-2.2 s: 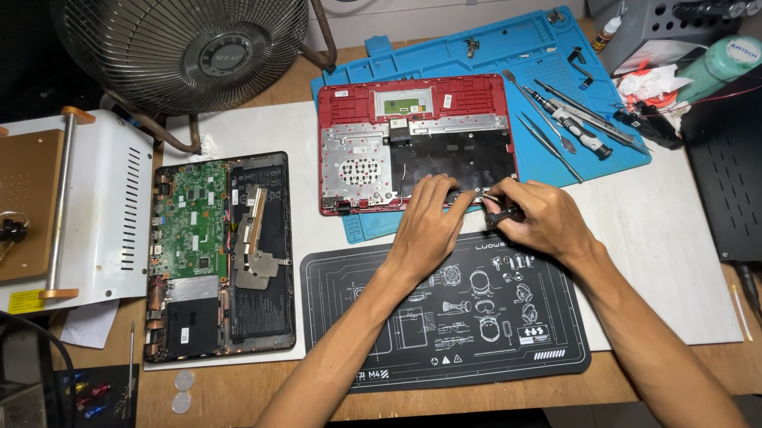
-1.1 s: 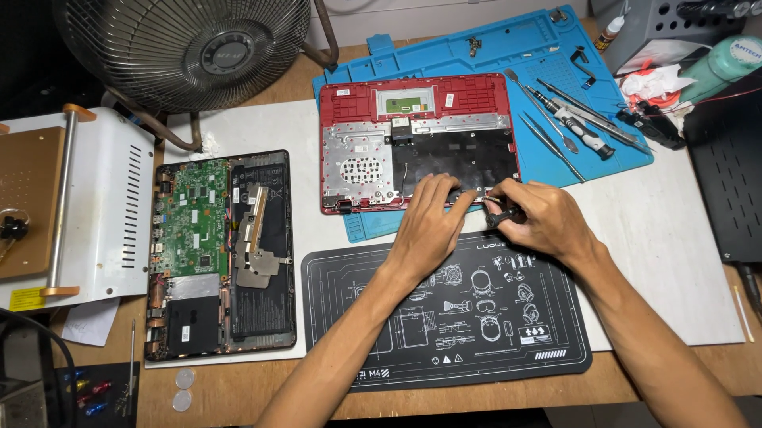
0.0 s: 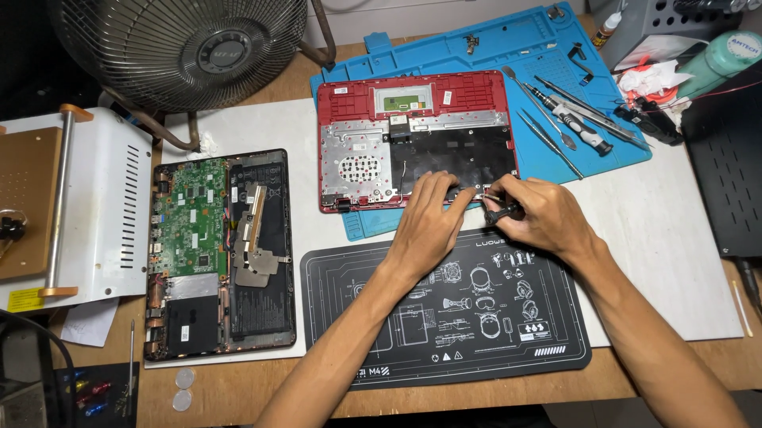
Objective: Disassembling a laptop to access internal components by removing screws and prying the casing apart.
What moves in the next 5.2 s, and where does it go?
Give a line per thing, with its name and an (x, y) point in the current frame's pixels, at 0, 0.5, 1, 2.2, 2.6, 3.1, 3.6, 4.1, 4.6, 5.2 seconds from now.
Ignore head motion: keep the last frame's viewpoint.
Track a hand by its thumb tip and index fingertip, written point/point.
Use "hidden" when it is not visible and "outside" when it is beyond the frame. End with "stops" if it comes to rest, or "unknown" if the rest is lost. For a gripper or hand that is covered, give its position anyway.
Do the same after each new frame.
black precision screwdriver with silver cap: (502, 213) (504, 211) (504, 211) (504, 211) (504, 210) (510, 211) (517, 210) (511, 216) (509, 209) (557, 158)
left hand: (459, 205)/(471, 192) (458, 205)/(470, 192) (458, 205)/(470, 192) (459, 205)/(470, 191) (459, 205)/(471, 192) (458, 205)/(470, 192) (458, 206)/(470, 193) (459, 206)/(470, 192) (459, 206)/(469, 192) (475, 210)/(478, 182)
right hand: (489, 204)/(496, 195) (491, 204)/(495, 192) (490, 203)/(493, 190) (490, 203)/(497, 193) (489, 201)/(493, 190) (495, 199)/(501, 190) (497, 202)/(501, 190) (495, 214)/(499, 202) (488, 211)/(490, 187) (541, 155)/(542, 155)

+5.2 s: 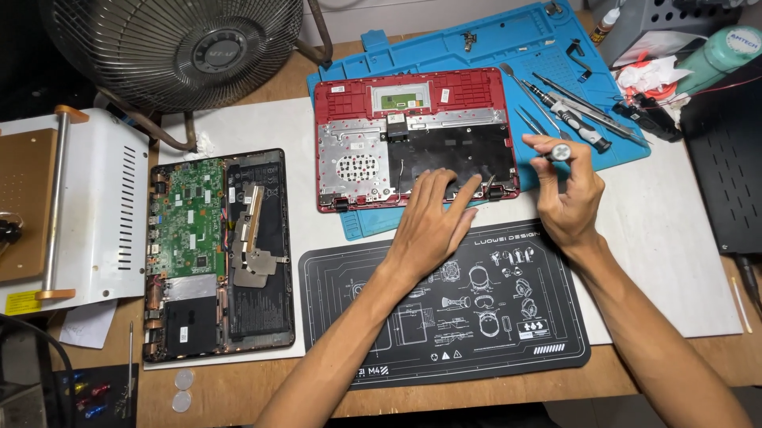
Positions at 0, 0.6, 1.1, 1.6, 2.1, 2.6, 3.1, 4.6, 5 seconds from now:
black precision screwdriver with silver cap: (555, 156) (535, 157) (530, 159) (521, 159) (521, 162) (525, 150) (529, 147) (545, 159) (541, 155)
left hand: (473, 208)/(475, 180) (487, 223)/(496, 200) (486, 221)/(494, 201) (486, 220)/(492, 198) (483, 217)/(488, 195) (360, 163)/(345, 148) (351, 170)/(344, 155) (509, 173)/(510, 168) (510, 179)/(512, 175)
right hand: (539, 152)/(539, 153) (521, 161)/(560, 141) (513, 164)/(554, 147) (508, 167)/(535, 140) (507, 171)/(532, 147) (512, 161)/(546, 125) (517, 161)/(551, 122) (529, 167)/(562, 146) (524, 163)/(555, 137)

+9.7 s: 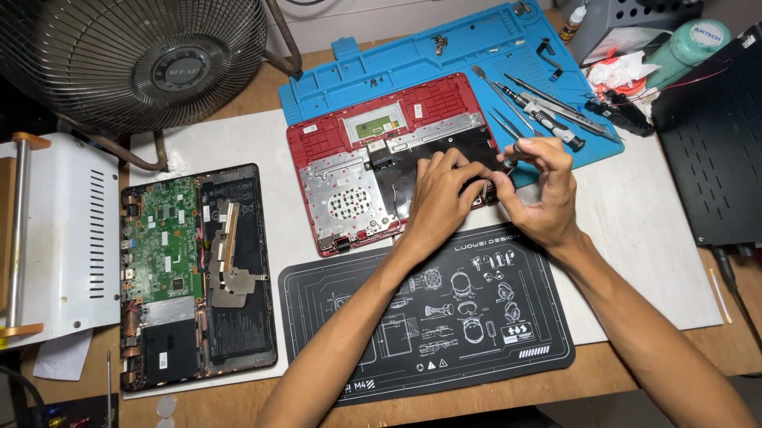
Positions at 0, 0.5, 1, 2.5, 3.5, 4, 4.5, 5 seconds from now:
black precision screwdriver with silver cap: (510, 160) (509, 160) (511, 160) (528, 153) (545, 171) (520, 174) (530, 177) (514, 167)
left hand: (485, 184)/(489, 179) (485, 186)/(489, 180) (486, 185)/(489, 180) (488, 182)/(489, 178) (488, 182)/(488, 178) (488, 181)/(489, 179) (489, 182)/(488, 177) (427, 125)/(421, 125)
right hand: (496, 171)/(523, 141) (497, 173)/(522, 141) (499, 172)/(523, 142) (512, 165)/(554, 137) (519, 145)/(511, 148) (539, 186)/(515, 172) (501, 161)/(532, 181) (493, 161)/(512, 164)

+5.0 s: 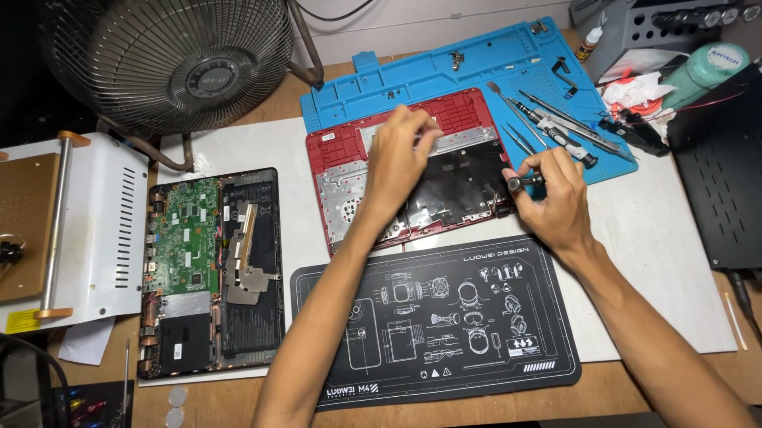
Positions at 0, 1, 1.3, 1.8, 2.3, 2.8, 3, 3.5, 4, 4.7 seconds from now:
black precision screwdriver with silver cap: (525, 181) (535, 178) (537, 164) (547, 146) (547, 150) (565, 154) (556, 154) (547, 160) (463, 162) (343, 219)
left hand: (441, 137)/(435, 136) (390, 101)/(387, 100) (378, 101)/(384, 98) (496, 161)/(503, 156) (500, 173)/(508, 167) (506, 179)/(515, 171) (507, 182)/(515, 174) (503, 177)/(513, 173) (391, 193)/(402, 184) (317, 243)/(328, 234)
right hand: (504, 173)/(523, 177) (534, 181)/(527, 158) (545, 165)/(529, 149) (556, 159)/(545, 140) (541, 160)/(549, 139) (543, 163)/(556, 150) (535, 167)/(547, 152) (527, 171)/(540, 156) (442, 175)/(451, 158) (344, 233)/(345, 204)

